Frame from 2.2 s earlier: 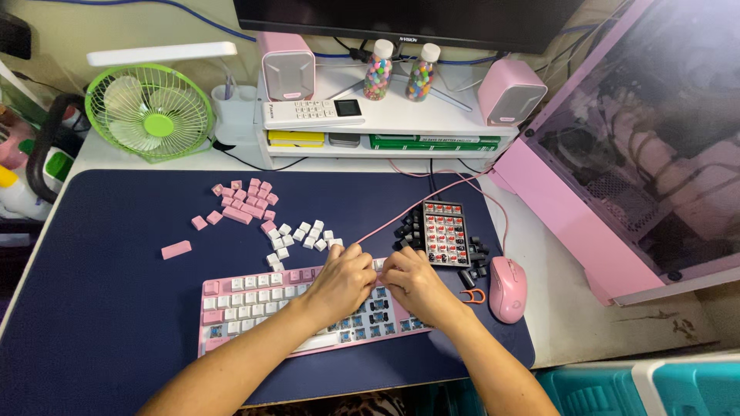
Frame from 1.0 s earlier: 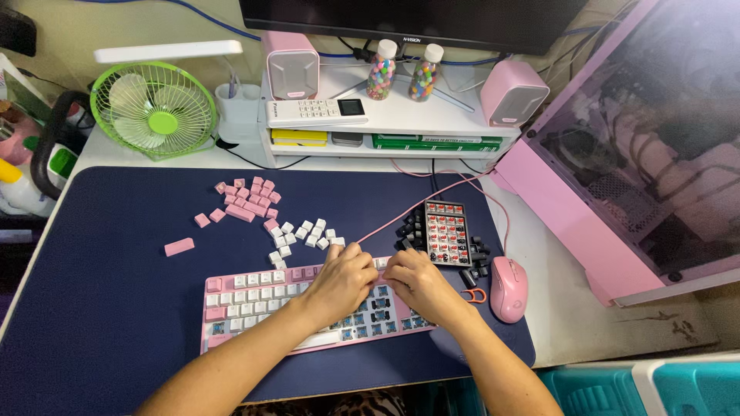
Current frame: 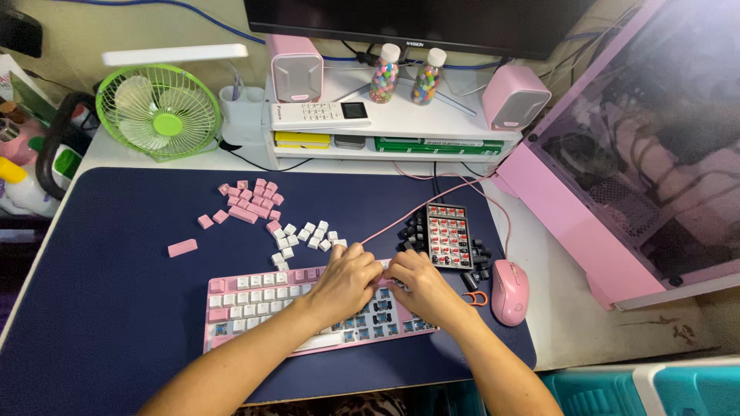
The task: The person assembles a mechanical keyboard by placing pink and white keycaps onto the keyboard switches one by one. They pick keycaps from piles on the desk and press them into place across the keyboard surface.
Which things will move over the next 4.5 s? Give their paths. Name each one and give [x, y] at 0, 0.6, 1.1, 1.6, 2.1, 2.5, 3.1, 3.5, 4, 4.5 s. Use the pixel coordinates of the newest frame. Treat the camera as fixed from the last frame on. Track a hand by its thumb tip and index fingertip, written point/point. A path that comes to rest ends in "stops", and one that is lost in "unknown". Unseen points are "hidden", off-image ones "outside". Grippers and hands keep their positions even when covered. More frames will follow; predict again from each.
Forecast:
long pink shift keycap: [243, 215] [243, 215] [243, 215] [243, 215] [243, 215] [244, 216] [248, 223] [276, 239] [374, 311] [390, 320]
left hand: [372, 285]/[373, 281] [321, 262]/[319, 253] [230, 236]/[230, 218] [254, 224]/[244, 204] [256, 226]/[243, 203] [253, 232]/[246, 205] [249, 233]/[242, 224] [278, 251]/[272, 235] [365, 318]/[362, 310] [377, 324]/[374, 316]
right hand: [390, 290]/[385, 280] [331, 263]/[327, 253] [296, 226]/[290, 216] [303, 223]/[299, 212] [271, 225]/[266, 212] [270, 221]/[264, 213] [293, 228]/[291, 216] [325, 247]/[318, 232] [380, 319]/[378, 303] [391, 329]/[388, 314]

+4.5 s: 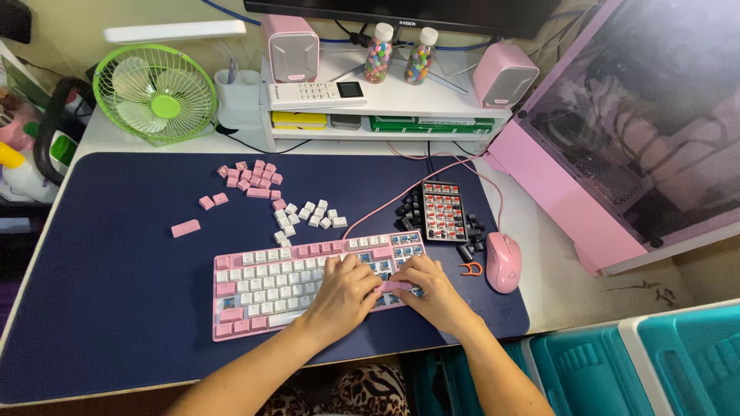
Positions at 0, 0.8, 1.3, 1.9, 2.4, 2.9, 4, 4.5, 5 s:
long pink shift keycap: [395, 285] [395, 287] [398, 287] [396, 286] [395, 288] [387, 287] [386, 288] [380, 286] [380, 286]
left hand: [382, 292]/[378, 286] [380, 297]/[377, 295] [379, 298]/[379, 296] [379, 294]/[378, 292] [378, 295]/[377, 292] [378, 295]/[376, 293] [376, 296]/[373, 293] [346, 267]/[341, 263] [233, 224]/[232, 206]
right hand: [395, 296]/[392, 283] [394, 293]/[393, 286] [393, 294]/[393, 287] [395, 294]/[398, 285] [396, 297]/[395, 287] [394, 294]/[395, 291] [396, 293]/[397, 290] [355, 264]/[356, 259] [292, 216]/[289, 209]

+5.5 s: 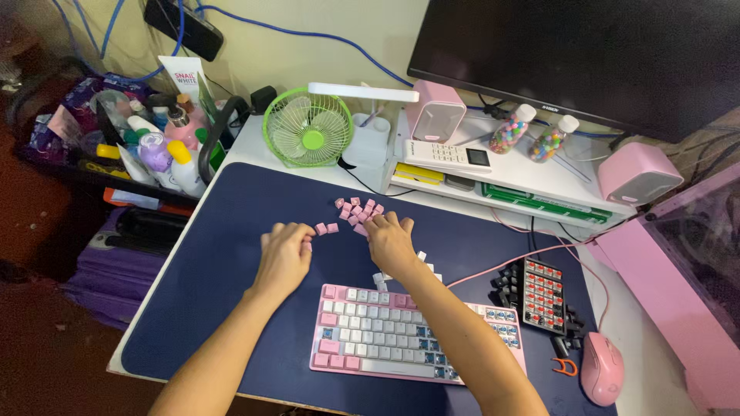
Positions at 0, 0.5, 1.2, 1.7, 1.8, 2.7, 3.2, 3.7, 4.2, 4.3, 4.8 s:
wide pink enter keycap: [361, 230] [354, 237] [404, 260] [476, 340] [483, 348] [470, 349] stops
left hand: [309, 245]/[312, 236] [348, 253]/[344, 235] [389, 273]/[391, 259] [458, 345]/[462, 337] [462, 351]/[464, 342] [458, 350]/[461, 344] [458, 352]/[462, 353] [454, 353]/[455, 356] [452, 352]/[459, 356] [453, 351]/[461, 355] [451, 343]/[462, 345]
right hand: [372, 239]/[367, 230] [363, 241]/[359, 233] [404, 269]/[404, 259] [476, 350]/[480, 337] [477, 355]/[478, 344] [480, 357]/[478, 350] [481, 359]/[477, 351] [480, 356]/[475, 352] [482, 355]/[472, 352] [481, 356]/[473, 352] [482, 353]/[479, 348]

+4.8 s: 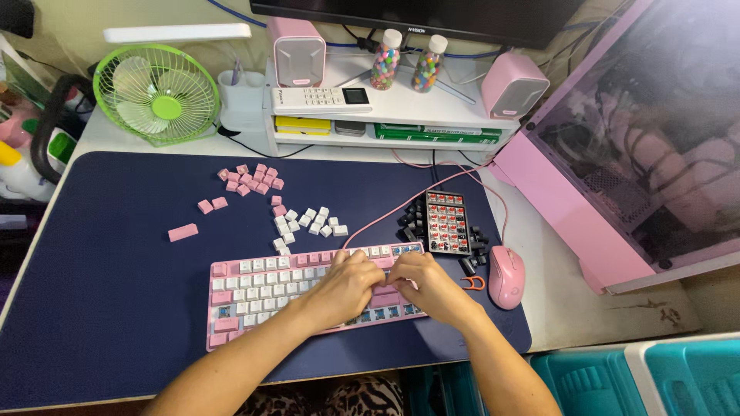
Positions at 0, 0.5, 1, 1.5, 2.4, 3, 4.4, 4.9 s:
small pink keycap: hidden hidden hidden hidden hidden hidden [266, 168] [296, 176]
left hand: [368, 287]/[379, 286] [357, 277]/[361, 276] [229, 230]/[235, 219] [211, 225]/[205, 199] [246, 199]/[249, 174] [256, 174]/[266, 170] [260, 166]/[269, 164] [299, 179]/[292, 174]
right hand: [397, 288]/[393, 285] [374, 274]/[372, 269] [282, 238]/[276, 233] [284, 216]/[277, 209] [326, 200]/[318, 192] [326, 198]/[318, 188] [325, 205]/[319, 190] [341, 194]/[339, 180]

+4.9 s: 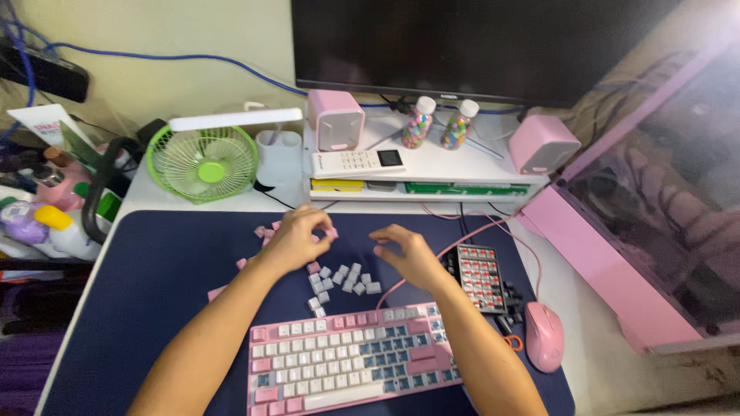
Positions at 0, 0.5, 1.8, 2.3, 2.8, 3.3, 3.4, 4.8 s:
small pink keycap: [331, 233] [420, 308] [432, 305] [431, 308] [430, 310] [419, 311] [419, 311] hidden
left hand: [334, 237]/[328, 232] [415, 321]/[415, 307] [429, 311]/[427, 308] [427, 311]/[425, 310] [424, 312]/[424, 310] [359, 260]/[360, 257] [340, 246]/[341, 244] [277, 226]/[276, 221]
right hand: [375, 252]/[372, 237] [431, 315]/[424, 300] [434, 316]/[436, 303] [433, 316]/[434, 308] [431, 316]/[436, 308] [382, 279]/[383, 274] [372, 270]/[373, 266] [311, 228]/[306, 221]

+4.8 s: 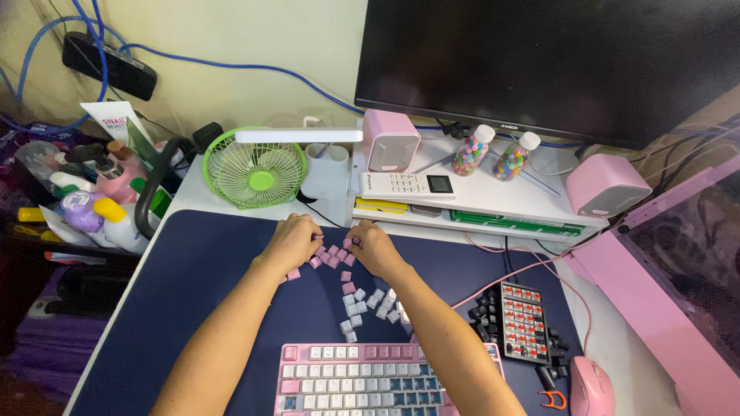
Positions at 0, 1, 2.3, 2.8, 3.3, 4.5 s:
small pink keycap: hidden [315, 229] [485, 351] [482, 354] stops
left hand: [319, 243]/[318, 238] [316, 228]/[321, 223] [471, 357]/[479, 349] [469, 358]/[478, 355] [467, 361]/[478, 357] [470, 354]/[479, 352]
right hand: [352, 249]/[349, 241] [353, 250]/[351, 243] [487, 360]/[487, 348] [485, 362]/[484, 351] [484, 359]/[482, 349] [487, 365]/[486, 351]

